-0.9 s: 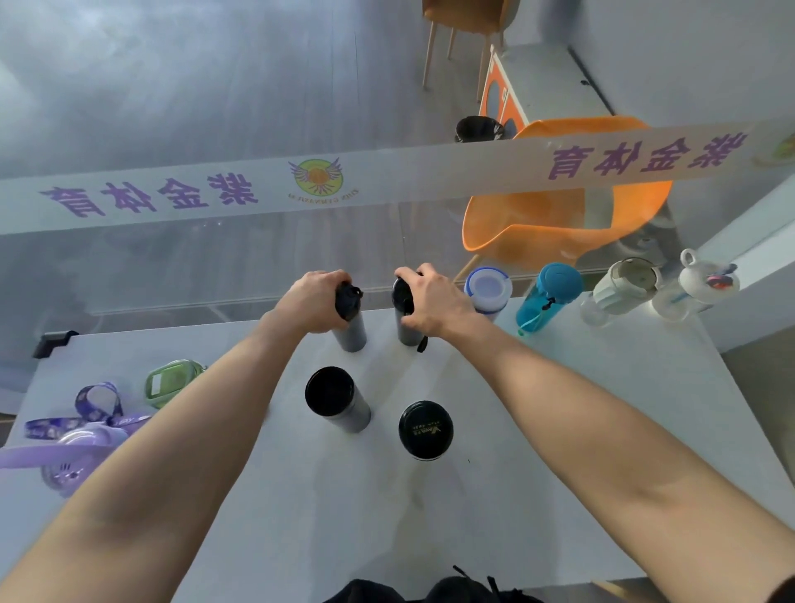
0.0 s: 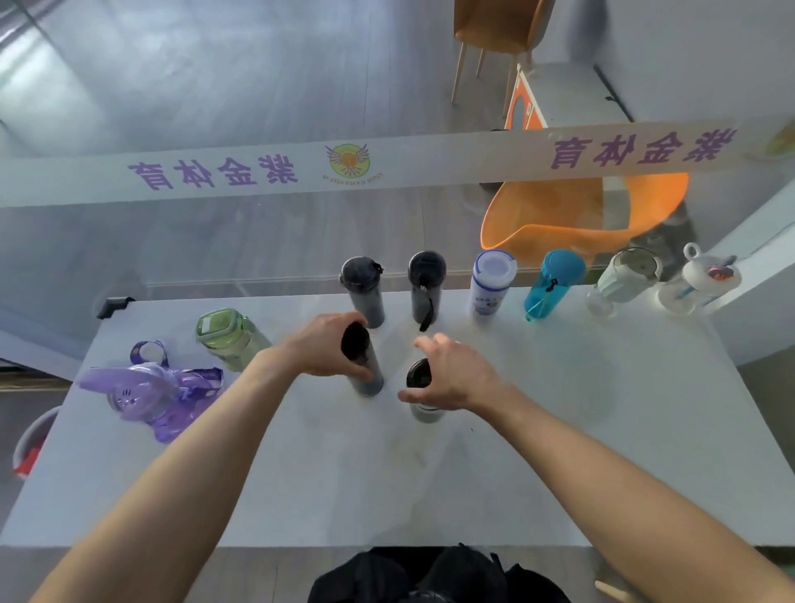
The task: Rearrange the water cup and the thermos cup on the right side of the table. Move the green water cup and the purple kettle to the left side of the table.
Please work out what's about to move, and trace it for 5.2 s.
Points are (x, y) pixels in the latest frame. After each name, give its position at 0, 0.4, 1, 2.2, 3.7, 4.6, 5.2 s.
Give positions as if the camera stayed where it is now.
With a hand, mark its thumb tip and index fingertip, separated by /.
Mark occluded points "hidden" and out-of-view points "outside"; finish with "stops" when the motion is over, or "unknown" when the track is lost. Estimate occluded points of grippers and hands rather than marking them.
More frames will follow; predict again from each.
tall slim black thermos: (363, 361) (350, 358) (314, 299) (287, 294) (249, 290) (239, 282) (239, 282)
short black thermos cup with silver band: (425, 390) (414, 393) (352, 364) (341, 357) (301, 291) stops
green water cup: (232, 339) (232, 339) (232, 339) (232, 339) (232, 339) (223, 349) (152, 312)
left hand: (369, 375)/(363, 329) (344, 370)/(335, 331) (304, 299)/(301, 266) (272, 297)/(285, 263) (229, 297)/(246, 264) (161, 338)/(184, 310) (105, 320)/(119, 308)
right hand: (399, 395)/(420, 351) (404, 410)/(420, 374) (334, 379)/(357, 347) (325, 372)/(347, 326) (285, 301)/(312, 262) (209, 356)/(223, 310) (135, 317)/(159, 275)

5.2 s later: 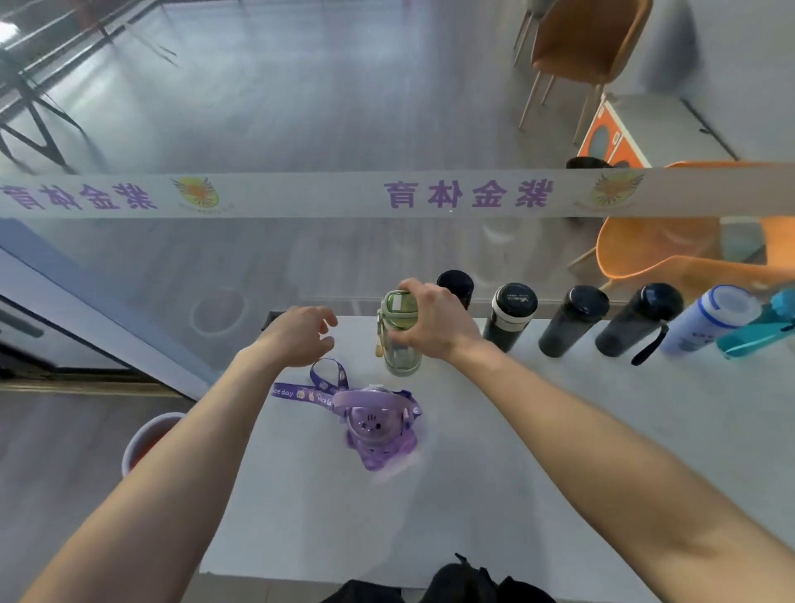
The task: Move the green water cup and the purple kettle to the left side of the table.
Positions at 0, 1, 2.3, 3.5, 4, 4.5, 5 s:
green water cup: (399, 332) (378, 312) (384, 306) stops
purple kettle with strap: (379, 425) (379, 425) (336, 402) (301, 336) (307, 338) (314, 333) (317, 328)
left hand: (328, 336)/(333, 324) (300, 356)/(309, 342) (332, 357)/(317, 377) (290, 296)/(300, 285) (305, 282)/(308, 283) (300, 357)/(303, 302) (294, 342)/(301, 284)
right hand: (389, 336)/(401, 294) (359, 312)/(384, 283) (403, 418)/(414, 400) (279, 336)/(315, 314) (281, 341)/(342, 304) (342, 383)/(362, 365) (372, 405)/(388, 389)

